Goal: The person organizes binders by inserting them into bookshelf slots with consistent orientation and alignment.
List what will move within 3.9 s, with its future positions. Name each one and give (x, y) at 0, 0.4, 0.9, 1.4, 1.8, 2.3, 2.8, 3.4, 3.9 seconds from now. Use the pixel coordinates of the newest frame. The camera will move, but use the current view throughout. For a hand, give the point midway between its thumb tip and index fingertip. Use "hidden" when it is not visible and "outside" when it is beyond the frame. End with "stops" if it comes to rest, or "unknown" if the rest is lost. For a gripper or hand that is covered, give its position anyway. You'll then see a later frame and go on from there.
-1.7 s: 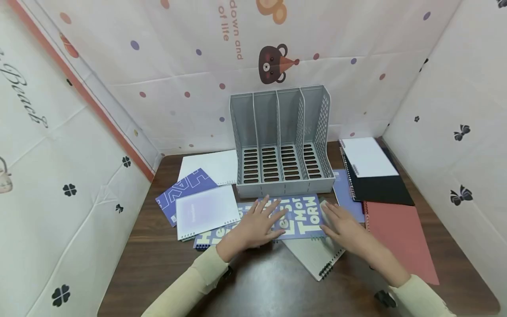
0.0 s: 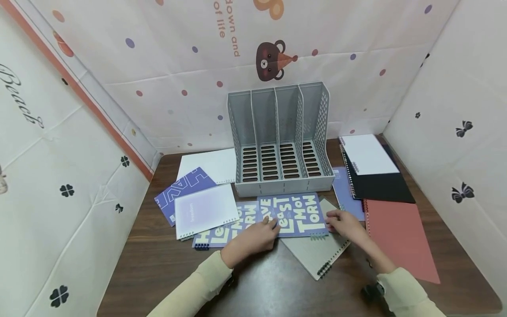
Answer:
purple notebook with bold lettering: (293, 217) (292, 213) (292, 212) (292, 212) (292, 211) (306, 199) (315, 186) (336, 153) (337, 137)
left hand: (278, 234) (278, 233) (278, 230) (279, 232) (279, 231) (289, 228) (246, 181) (238, 176) (238, 176)
right hand: (332, 219) (330, 224) (311, 224) (301, 221) (302, 220) (314, 211) (320, 203) (337, 174) (340, 154)

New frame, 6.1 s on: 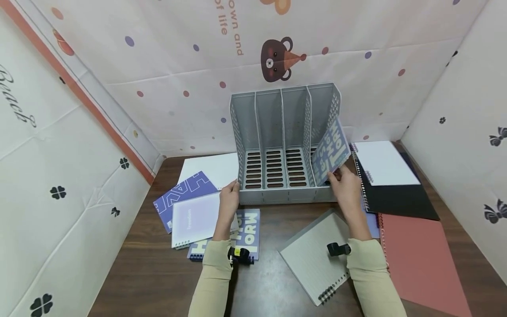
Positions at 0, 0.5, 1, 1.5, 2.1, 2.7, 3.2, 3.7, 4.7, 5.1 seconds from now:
gray spiral notebook: (318, 255) (318, 255) (318, 255) (318, 255) (318, 255) (322, 250) (320, 251) (317, 246) (317, 237) (325, 235)
left hand: (240, 181) (240, 181) (240, 181) (240, 181) (260, 196) (334, 281) (330, 287) (315, 279) (305, 266) (314, 260)
right hand: (335, 168) (337, 165) (338, 165) (345, 171) (339, 224) (354, 251) (348, 260) (347, 262) (356, 231) (334, 240)

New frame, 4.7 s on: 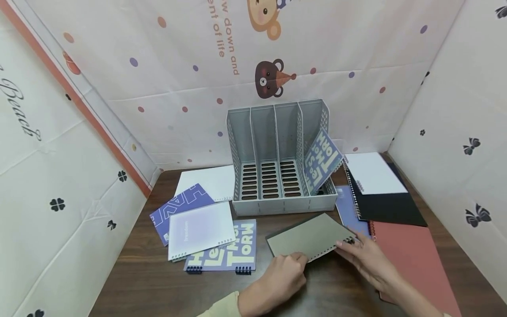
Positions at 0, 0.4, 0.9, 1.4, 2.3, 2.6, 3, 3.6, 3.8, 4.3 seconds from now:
gray spiral notebook: (310, 240) (318, 237) (319, 238) (330, 226) (355, 164) (353, 156) (346, 149) (336, 149) (332, 150) (325, 151)
left hand: (301, 272) (309, 265) (303, 244) (237, 188) stops
right hand: (349, 237) (328, 246) (330, 248) (343, 235) (359, 187) (359, 182) (352, 168) (342, 173) (340, 172) (332, 175)

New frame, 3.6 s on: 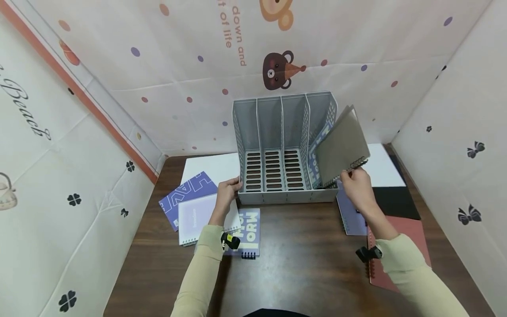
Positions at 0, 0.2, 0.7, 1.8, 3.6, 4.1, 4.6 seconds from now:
gray spiral notebook: (342, 148) (340, 148) (334, 149) (324, 155) (332, 155) stops
red spiral notebook: (406, 239) (406, 239) (406, 239) (406, 239) (404, 253) (401, 250) (395, 247)
left hand: (242, 180) (242, 180) (242, 180) (242, 179) (373, 234) (367, 231) (359, 225)
right hand: (347, 173) (345, 171) (337, 174) (323, 177) (379, 253) (376, 257) (379, 251)

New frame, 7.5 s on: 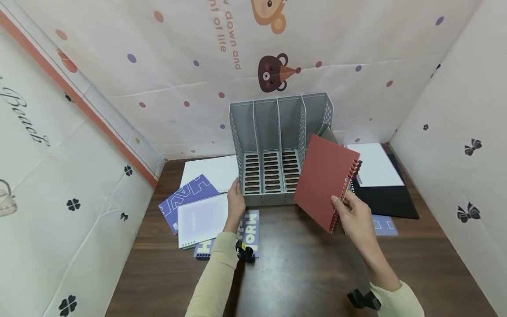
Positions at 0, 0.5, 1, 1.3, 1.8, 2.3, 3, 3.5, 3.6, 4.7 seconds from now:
red spiral notebook: (326, 181) (321, 172) (318, 163) (307, 151) (297, 147) (292, 153) (296, 153) stops
left hand: (239, 180) (239, 181) (239, 181) (239, 181) (240, 181) (238, 181) (239, 180) (238, 181) (237, 181) (208, 261)
right hand: (335, 195) (325, 185) (317, 174) (307, 166) (296, 159) (289, 169) (296, 170) (297, 164) (299, 164) (240, 249)

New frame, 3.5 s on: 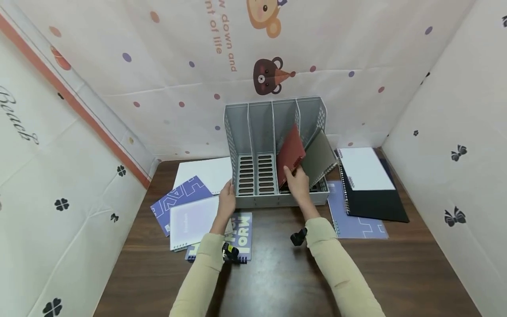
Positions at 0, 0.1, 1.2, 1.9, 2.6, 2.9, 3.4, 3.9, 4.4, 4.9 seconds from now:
purple lettered notebook with black rings: (238, 236) (238, 236) (238, 236) (215, 237) (215, 242) (217, 243) (217, 241) (213, 242) (204, 241) (224, 219)
left hand: (233, 182) (231, 182) (200, 263) (201, 260) (196, 261) (197, 260) (198, 261) (196, 263) (197, 244) (213, 216)
right hand: (291, 166) (293, 166) (232, 251) (236, 264) (234, 256) (234, 257) (237, 259) (240, 259) (242, 238) (252, 196)

